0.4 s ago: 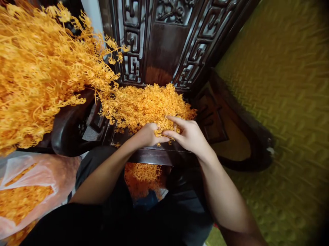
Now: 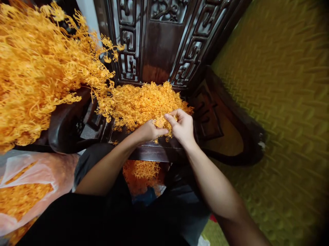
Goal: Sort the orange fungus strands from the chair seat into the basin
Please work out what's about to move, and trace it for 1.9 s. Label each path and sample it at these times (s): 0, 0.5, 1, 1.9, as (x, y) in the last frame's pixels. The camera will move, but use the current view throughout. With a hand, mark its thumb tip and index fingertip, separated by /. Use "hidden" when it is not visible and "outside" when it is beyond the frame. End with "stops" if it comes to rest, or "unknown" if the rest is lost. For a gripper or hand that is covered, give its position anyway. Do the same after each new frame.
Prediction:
small clump of orange fungus strands: (162, 124) (156, 122) (155, 121) (151, 118)
left hand: (169, 132)/(160, 132) (158, 131)/(156, 131) unknown
right hand: (165, 114)/(168, 118) (164, 108)/(168, 113) (181, 104)/(183, 106) (167, 102)/(172, 107)

